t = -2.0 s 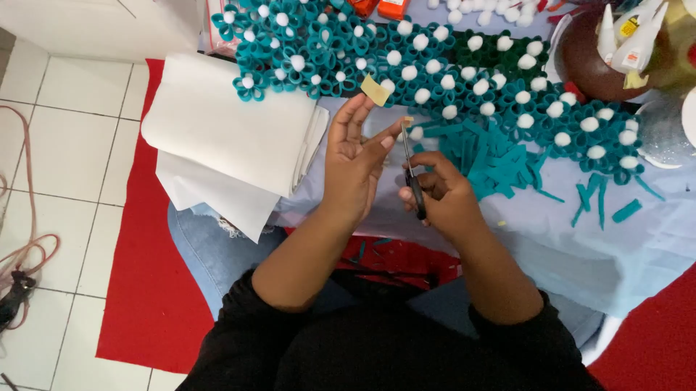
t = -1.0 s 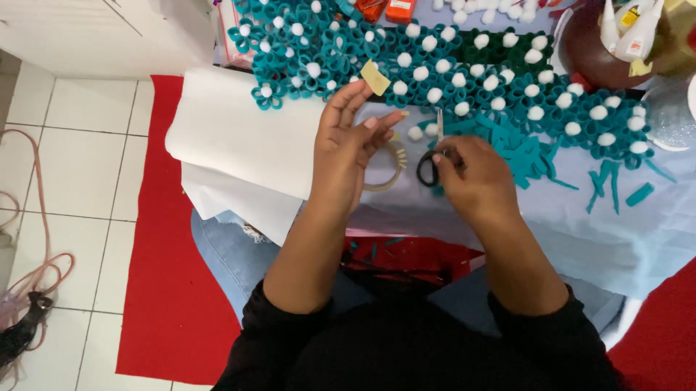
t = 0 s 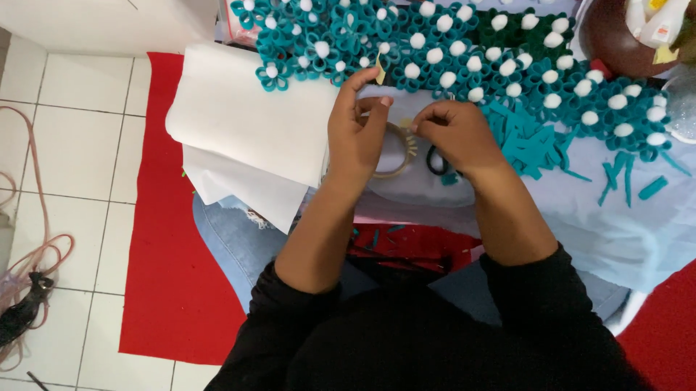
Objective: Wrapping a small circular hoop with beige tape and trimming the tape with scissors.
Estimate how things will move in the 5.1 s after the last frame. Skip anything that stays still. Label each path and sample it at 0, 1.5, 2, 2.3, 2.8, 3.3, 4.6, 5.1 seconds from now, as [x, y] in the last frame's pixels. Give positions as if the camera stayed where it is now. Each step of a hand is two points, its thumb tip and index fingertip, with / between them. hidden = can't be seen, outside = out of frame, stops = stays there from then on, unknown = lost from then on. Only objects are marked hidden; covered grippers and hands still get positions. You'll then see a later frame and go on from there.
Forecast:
piece of beige tape: [380, 70] [380, 71] [383, 70] [381, 72] [391, 71] [426, 88] [422, 76] [421, 76]
left hand: [387, 105]/[377, 71] [388, 106]/[378, 74] [389, 106]/[380, 74] [387, 106]/[379, 75] [391, 106]/[381, 74] [414, 128]/[416, 90] [416, 122]/[420, 92] [417, 122]/[419, 93]
right hand: [422, 129]/[415, 129] [416, 132]/[415, 131] [416, 135]/[415, 132] [416, 133]/[415, 121] [426, 130]/[434, 127] [436, 148]/[441, 126] [429, 158]/[427, 161] [428, 158]/[427, 160]

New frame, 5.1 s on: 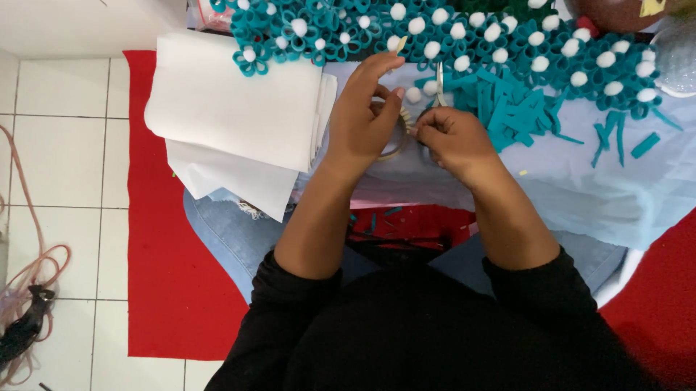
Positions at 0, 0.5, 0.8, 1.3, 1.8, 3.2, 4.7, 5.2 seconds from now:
black-handled scissors: [439, 96] [439, 96] [439, 96] [439, 96] [439, 96] [439, 96] [478, 106] [467, 109]
piece of beige tape: [401, 45] [401, 46] [400, 46] [400, 49] [401, 48] [400, 49] [398, 58] [394, 75]
right hand: [418, 133]/[416, 135] [418, 134]/[417, 137] [415, 132]/[424, 134] [418, 126]/[416, 134] [422, 121]/[421, 130] [418, 126]/[418, 129] [483, 130]/[478, 81] [451, 133]/[463, 91]

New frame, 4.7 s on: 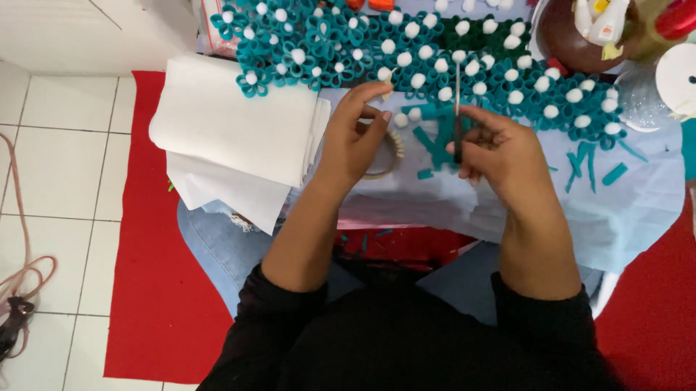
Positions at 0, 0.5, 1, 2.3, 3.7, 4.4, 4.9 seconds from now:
black-handled scissors: [458, 128] [449, 131] [430, 135] [430, 128] [426, 138] stops
piece of beige tape: [387, 85] [384, 100] [385, 102] [397, 106] [395, 114] [394, 113] [387, 105]
left hand: [386, 110]/[391, 88] [386, 108]/[383, 82] [389, 108]/[373, 69] [393, 108]/[379, 75] [403, 119]/[382, 77] [402, 119]/[380, 77] [391, 114]/[371, 77]
right hand: [464, 151]/[459, 108] [435, 154]/[446, 116] [424, 147]/[428, 118] [420, 144]/[427, 117] [420, 158]/[425, 129] [426, 157]/[426, 129] [426, 155]/[428, 127]

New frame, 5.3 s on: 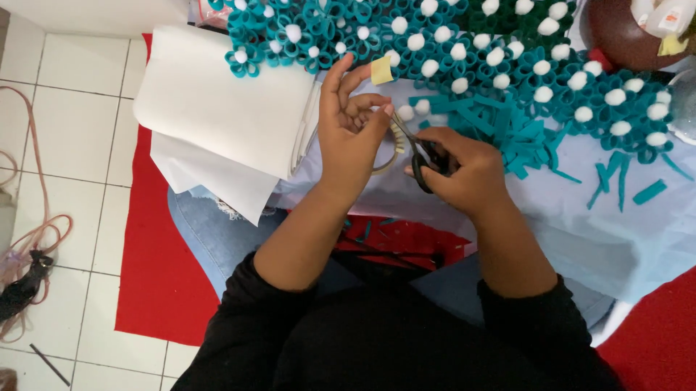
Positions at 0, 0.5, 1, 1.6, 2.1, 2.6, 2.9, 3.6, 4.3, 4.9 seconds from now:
black-handled scissors: [416, 149] [416, 153] [415, 159] [434, 147] [429, 148] stops
piece of beige tape: [381, 71] [388, 76] [393, 84] [396, 106] [403, 114] [402, 116] [400, 116] [400, 115] [399, 114] [376, 69]
left hand: [391, 113]/[349, 59] [381, 115]/[358, 62] [383, 119]/[368, 64] [390, 114]/[367, 66] [396, 118]/[371, 65] [396, 119]/[372, 65] [396, 118]/[370, 65] [395, 116]/[368, 65] [393, 117]/[369, 65] [376, 102]/[350, 59]
right hand: [410, 170]/[419, 135] [413, 179]/[418, 140] [420, 178]/[416, 143] [424, 167]/[437, 131] [419, 171]/[431, 134] [420, 170]/[430, 134] [419, 172]/[429, 135] [421, 170]/[429, 136] [429, 166]/[428, 133] [422, 171]/[429, 133]

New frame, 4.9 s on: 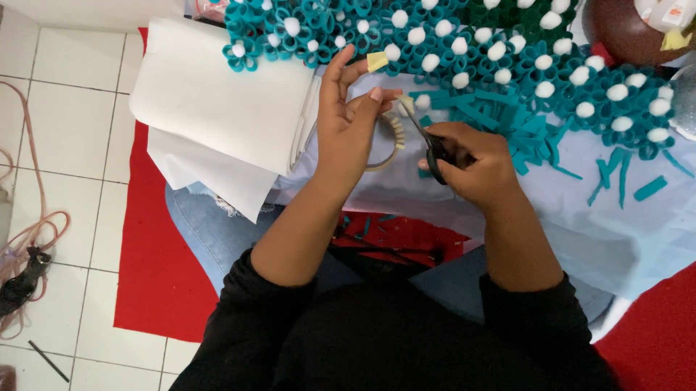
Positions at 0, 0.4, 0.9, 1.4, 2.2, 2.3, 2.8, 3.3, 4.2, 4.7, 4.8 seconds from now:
piece of beige tape: [377, 61] [378, 62] [381, 69] [378, 70] [398, 95] [398, 96] [402, 105] stops
left hand: [377, 95]/[350, 50] [386, 104]/[353, 51] [389, 109]/[362, 53] [391, 108]/[363, 55] [394, 105]/[373, 56] [397, 107]/[374, 55] [405, 114]/[383, 57] [403, 116]/[381, 55] [401, 112]/[373, 53] stops

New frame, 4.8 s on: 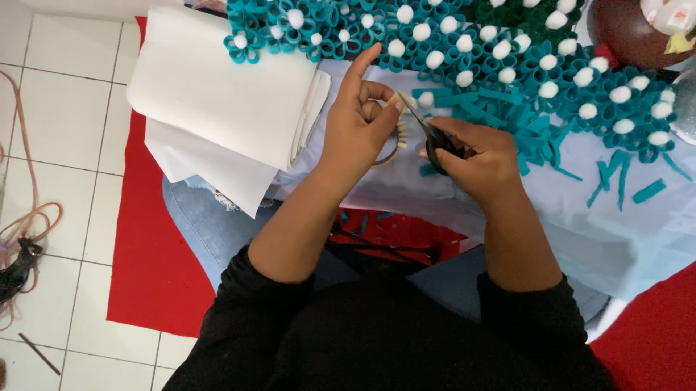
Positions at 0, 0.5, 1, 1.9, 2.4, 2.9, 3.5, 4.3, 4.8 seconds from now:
black-handled scissors: [431, 135] [436, 129] [426, 145] [420, 150] [435, 151] [419, 156] [416, 153] [413, 156] [417, 161]
piece of beige tape: [401, 100] [390, 82] [384, 59] [383, 64] [379, 45] [398, 59] [399, 62] [376, 51] [376, 54]
left hand: [399, 108]/[377, 50] [375, 92]/[364, 47] [385, 98]/[360, 44] [390, 101]/[361, 46] [379, 112]/[354, 53] [401, 134]/[372, 65] [402, 134]/[373, 67] [390, 125]/[360, 64] [390, 125]/[363, 63]
right hand: [432, 153]/[433, 117] [430, 152]/[441, 117] [420, 172]/[427, 132] [424, 173]/[421, 134] [420, 168]/[433, 131] [407, 172]/[419, 138] [402, 170]/[416, 139] [400, 176]/[415, 145] [417, 173]/[410, 158]

